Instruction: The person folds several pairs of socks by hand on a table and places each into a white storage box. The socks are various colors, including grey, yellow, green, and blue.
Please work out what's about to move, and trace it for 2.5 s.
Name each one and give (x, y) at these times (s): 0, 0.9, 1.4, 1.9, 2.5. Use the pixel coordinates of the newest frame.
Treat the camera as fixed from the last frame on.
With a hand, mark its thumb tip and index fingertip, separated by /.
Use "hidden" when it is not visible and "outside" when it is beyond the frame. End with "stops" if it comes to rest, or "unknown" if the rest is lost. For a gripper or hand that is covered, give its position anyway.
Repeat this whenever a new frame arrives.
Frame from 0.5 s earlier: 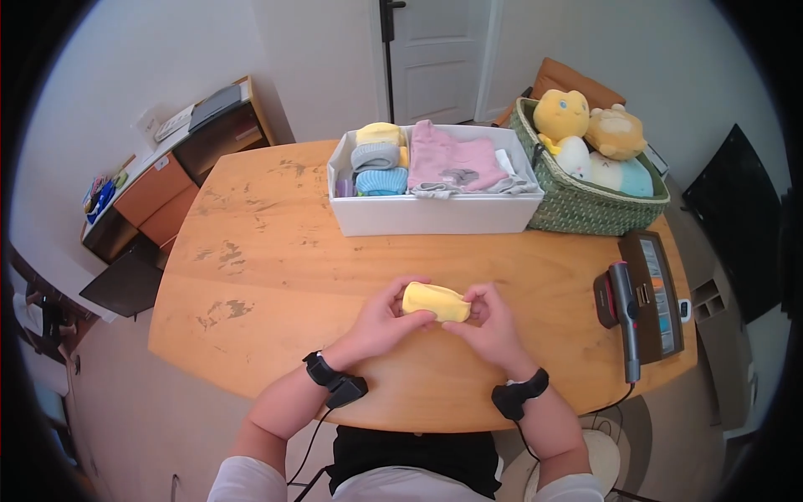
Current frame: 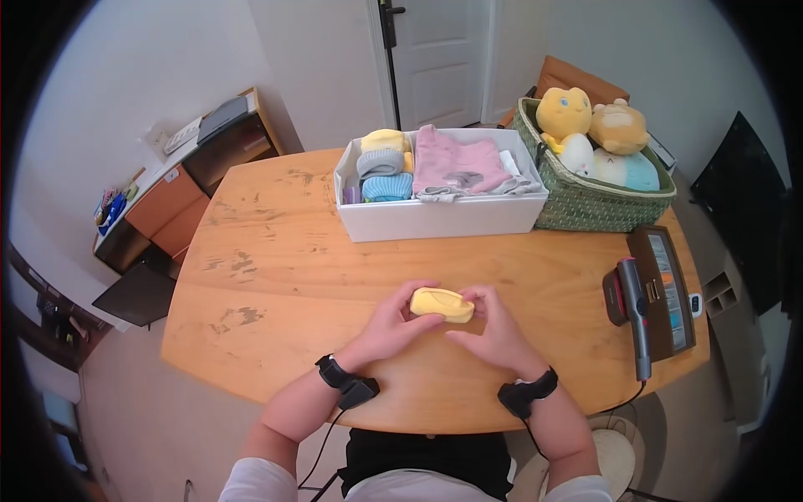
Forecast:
folded yellow socks: (442, 305) (443, 304) (444, 307) (440, 301) (420, 289)
left hand: (438, 317)/(439, 285) (440, 317)/(438, 289) (437, 307)/(440, 306) (434, 296)/(432, 297) (408, 287)/(403, 284)
right hand: (452, 323)/(465, 303) (458, 315)/(464, 292) (448, 319)/(452, 297) (463, 293)/(462, 280) (474, 288)/(471, 284)

